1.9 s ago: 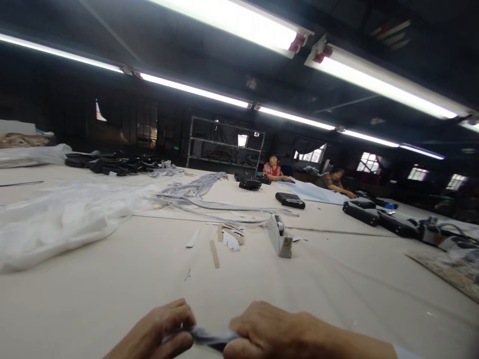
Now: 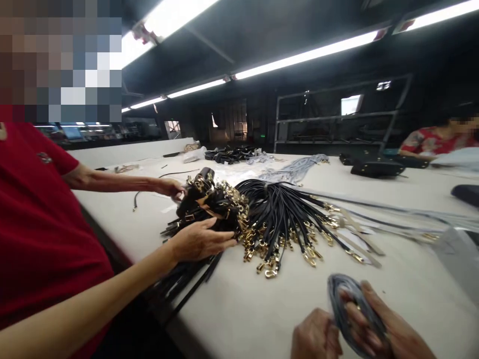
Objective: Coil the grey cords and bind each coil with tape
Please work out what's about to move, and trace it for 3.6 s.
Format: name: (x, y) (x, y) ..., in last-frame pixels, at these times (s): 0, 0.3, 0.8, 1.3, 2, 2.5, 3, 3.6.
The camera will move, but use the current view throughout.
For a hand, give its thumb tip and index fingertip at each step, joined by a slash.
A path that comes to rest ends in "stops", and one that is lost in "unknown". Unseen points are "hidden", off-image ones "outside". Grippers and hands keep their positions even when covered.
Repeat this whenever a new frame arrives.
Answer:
grey plastic-sleeved cord: (353, 311) (349, 312) (341, 317) (336, 318) (321, 306) hidden hidden (308, 274)
left hand: (330, 327)/(337, 347) (326, 308)/(328, 334) (348, 339)/(334, 317) (339, 353)/(338, 355) (315, 320)/(327, 317) unknown
right hand: (358, 290)/(347, 299) (352, 284)/(338, 297) (342, 275)/(339, 308) (339, 279)/(328, 292) (337, 336)/(337, 330) (352, 241)/(352, 243) (348, 236)/(354, 239) (343, 305)/(342, 307)

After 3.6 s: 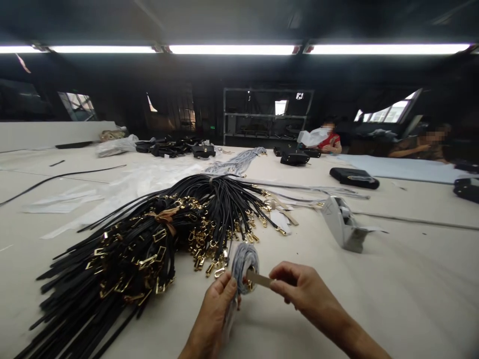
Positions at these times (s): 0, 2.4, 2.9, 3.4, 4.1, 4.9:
grey plastic-sleeved cord: (245, 267) (266, 272) (263, 271) (268, 284) (275, 281) (278, 307)
brown and white paper strip: (260, 280) hidden hidden hidden (270, 302) (270, 290)
right hand: (271, 286)/(271, 288) (271, 284)/(267, 279) (273, 292)/(262, 278) (274, 285)/(265, 283) (290, 302)/(284, 297) (281, 301)/(280, 304)

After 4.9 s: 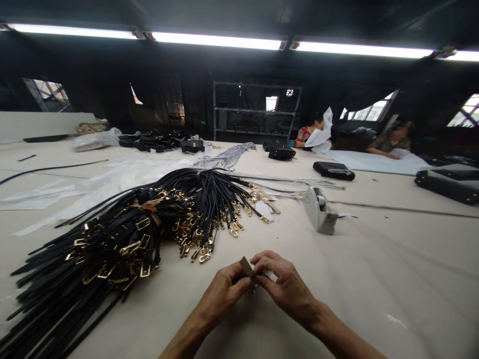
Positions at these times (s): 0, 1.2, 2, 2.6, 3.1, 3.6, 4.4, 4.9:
grey plastic-sleeved cord: (254, 280) (269, 297) (267, 305) (268, 256) (260, 244) (254, 233) (247, 227) (249, 225)
brown and white paper strip: (248, 267) (263, 279) (259, 283) (257, 247) (249, 238) (243, 229) (240, 228) (247, 233)
left hand: (257, 278)/(259, 282) (260, 293)/(257, 290) (259, 286)/(254, 282) (259, 246)/(253, 250) unknown
right hand: (257, 276)/(255, 278) (266, 283)/(262, 279) unknown

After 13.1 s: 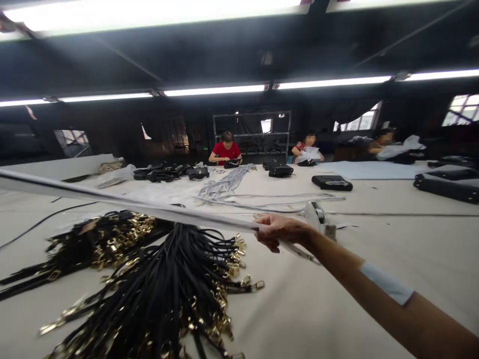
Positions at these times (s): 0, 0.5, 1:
grey plastic-sleeved cord: (172, 213) (236, 332) (322, 322)
right hand: (257, 234)/(259, 239) (288, 272)/(298, 277) (337, 284)/(331, 292)

